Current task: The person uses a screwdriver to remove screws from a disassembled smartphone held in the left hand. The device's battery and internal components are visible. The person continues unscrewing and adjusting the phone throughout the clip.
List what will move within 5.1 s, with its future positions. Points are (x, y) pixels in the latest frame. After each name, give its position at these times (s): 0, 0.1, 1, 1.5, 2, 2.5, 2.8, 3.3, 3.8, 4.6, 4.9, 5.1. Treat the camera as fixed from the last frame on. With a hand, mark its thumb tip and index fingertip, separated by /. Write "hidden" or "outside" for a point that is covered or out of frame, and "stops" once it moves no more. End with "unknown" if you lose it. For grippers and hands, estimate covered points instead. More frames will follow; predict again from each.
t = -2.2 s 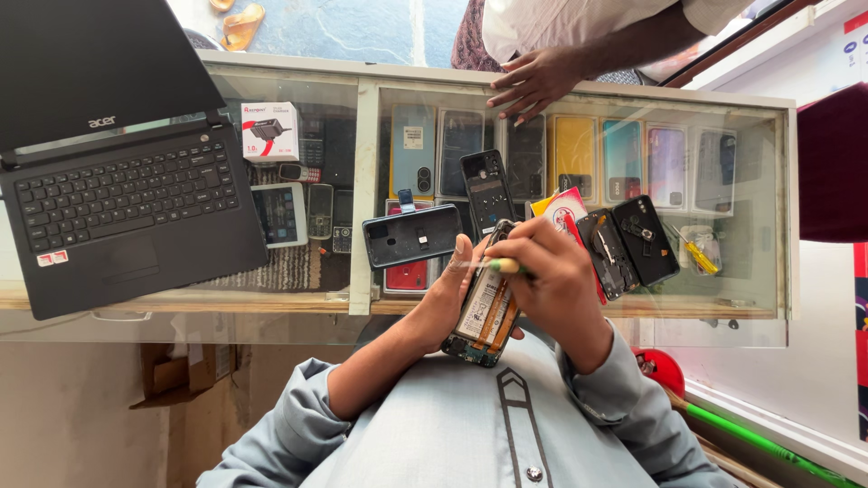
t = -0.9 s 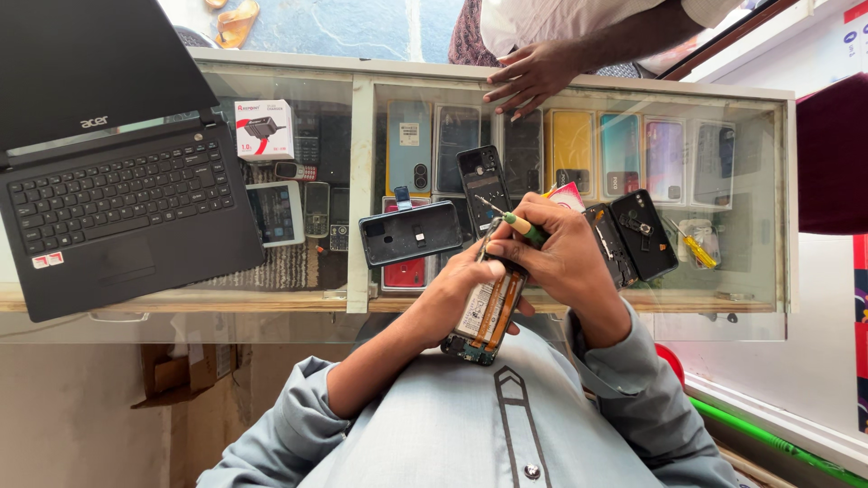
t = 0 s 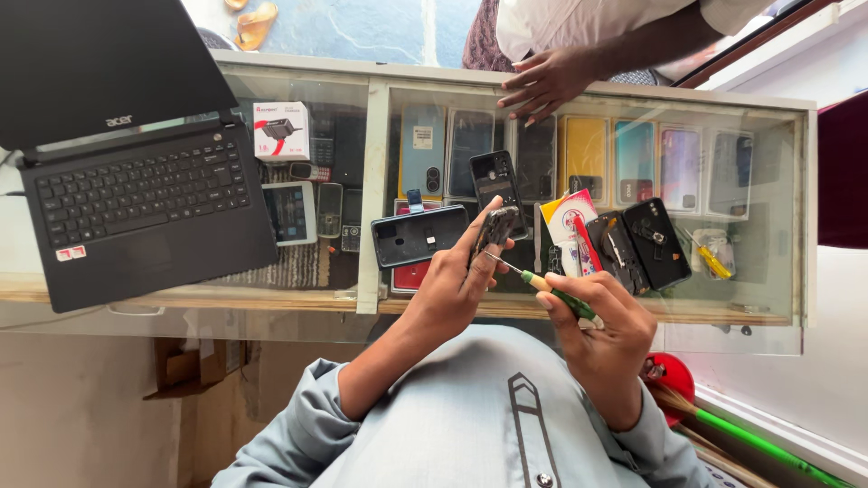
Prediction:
disassembled smartphone with exposed battery: (488, 247) (492, 244) (494, 248) (487, 245) (483, 243) (480, 242) (482, 240) (478, 244) (475, 246) (473, 246) (470, 244) (471, 251)
green-handled screwdriver: (542, 285) (543, 281) (540, 274) (539, 275) (536, 272) (529, 270) (529, 269) (526, 270) (523, 273) (518, 274) (513, 271) (527, 255)
left hand: (498, 245)/(496, 197) (498, 245)/(497, 195) (499, 242)/(510, 216) (497, 249)/(495, 201) (492, 248)/(490, 201) (487, 249)/(486, 204) (489, 248)/(487, 199) (490, 246)/(486, 204) (485, 248)/(482, 206) (478, 252)/(477, 212) (477, 249)/(476, 209) (473, 245)/(472, 206)
right hand: (542, 292)/(553, 273) (544, 289)/(554, 270) (541, 285)/(543, 270) (536, 269)/(543, 264) (533, 263)/(542, 263) (527, 265)/(534, 262) (522, 271)/(534, 264) (523, 270)/(531, 260) (516, 272)/(523, 266) (514, 272)/(519, 266) (512, 271)/(515, 265) (531, 263)/(521, 241)

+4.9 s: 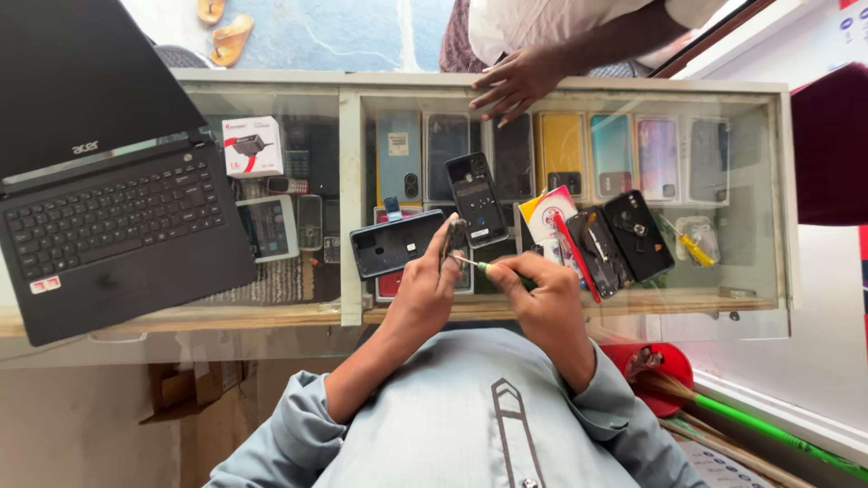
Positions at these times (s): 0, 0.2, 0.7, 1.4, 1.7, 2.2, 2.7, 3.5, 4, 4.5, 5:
disassembled smartphone with exposed battery: (452, 248) (454, 255) (420, 269) (458, 293) (474, 301) (481, 305) (485, 305) (480, 297) (469, 285) (463, 281) (460, 267)
green-handled screwdriver: (496, 272) (510, 255) (491, 209) (543, 200) (532, 224) (515, 224) (521, 211) (537, 196) (537, 219) (537, 241) (538, 263)
left hand: (458, 252)/(455, 212) (455, 249)/(452, 209) (353, 220)/(426, 189) (423, 216)/(492, 210) (440, 215)/(510, 211) (457, 219)/(526, 245) (459, 218)/(519, 209) (487, 233)/(516, 200) (471, 221)/(509, 201) (463, 225)/(502, 214) (470, 224)/(490, 204)
right hand: (495, 272)/(497, 266) (514, 263)/(504, 242) (482, 206)/(484, 200) (520, 192)/(522, 196) (505, 226)/(510, 217) (491, 235)/(488, 223) (493, 236)/(489, 226) (512, 207)/(510, 210) unknown

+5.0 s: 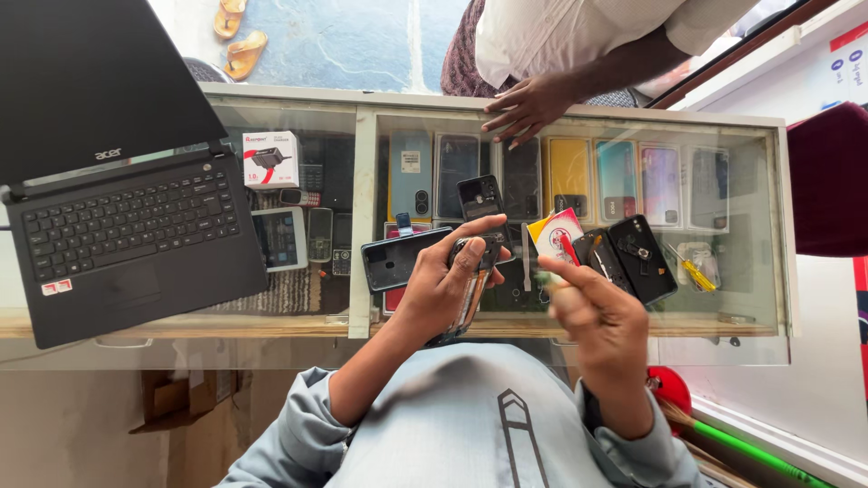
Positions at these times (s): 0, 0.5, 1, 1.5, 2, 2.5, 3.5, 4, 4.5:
disassembled smartphone with exposed battery: (469, 283) (458, 256) (457, 258) (462, 258) (461, 259) (460, 263) (459, 265) (457, 265) (424, 282)
green-handled screwdriver: (547, 282) (518, 277) (518, 274) (517, 270) (515, 271) (513, 272) (508, 276) (504, 274) (537, 254)
left hand: (482, 242)/(500, 223) (478, 237)/(487, 216) (480, 241)/(486, 217) (485, 244)/(486, 225) (481, 245)/(484, 227) (480, 249)/(482, 234) (476, 252)/(479, 239) (473, 255)/(475, 243) (416, 224)/(438, 214)
right hand: (566, 288)/(550, 269) (518, 283)/(526, 268) (516, 281)/(524, 265) (516, 269)/(525, 263) (514, 270)/(520, 263) (512, 269)/(521, 262) (506, 271)/(512, 271) (503, 273)/(505, 266) (524, 253)/(526, 244)

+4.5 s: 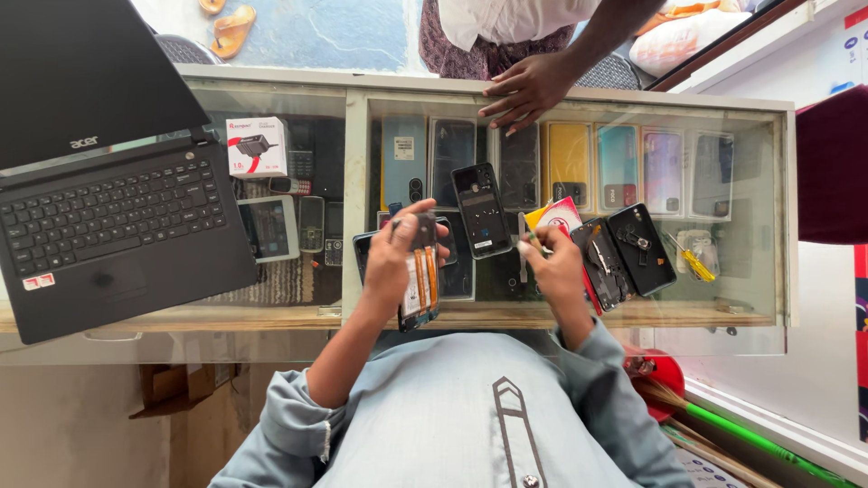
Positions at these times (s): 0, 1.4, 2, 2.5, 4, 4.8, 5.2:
disassembled smartphone with exposed battery: (419, 272) (439, 272) (455, 275) (465, 286) (477, 311) (473, 309) (471, 316)
green-handled screwdriver: (534, 243) (511, 202) (615, 200) (583, 218) (534, 231) (532, 226) (530, 239)
left hand: (410, 214)/(433, 202) (393, 199)/(460, 203) (405, 196)/(485, 203) (425, 210)/(496, 215) (448, 235)/(503, 244) (450, 241)/(507, 247) (484, 274)/(501, 259)
right hand: (521, 241)/(524, 232) (498, 191)/(502, 195) (588, 193)/(584, 197) (554, 210)/(553, 216) (494, 249)/(496, 243) (490, 247)/(497, 243) (491, 252)/(497, 252)

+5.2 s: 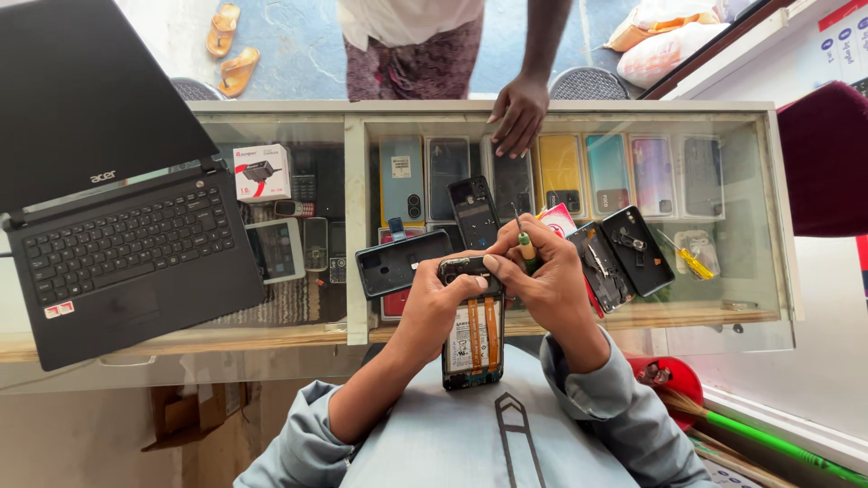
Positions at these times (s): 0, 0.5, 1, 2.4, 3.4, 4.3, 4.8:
disassembled smartphone with exposed battery: (472, 323) (473, 325) (466, 290) (449, 260) (451, 261) stops
green-handled screwdriver: (525, 244) (536, 236) (537, 274) (519, 281) stops
left hand: (482, 281)/(498, 265) (499, 279)/(511, 271) (486, 257)/(494, 236) (476, 250)/(478, 225) stops
right hand: (488, 259)/(494, 259) (521, 243)/(507, 245) (537, 284)/(544, 265) (521, 294)/(528, 274) (522, 295)/(528, 275) (521, 300)/(528, 282) (523, 284)/(531, 276)

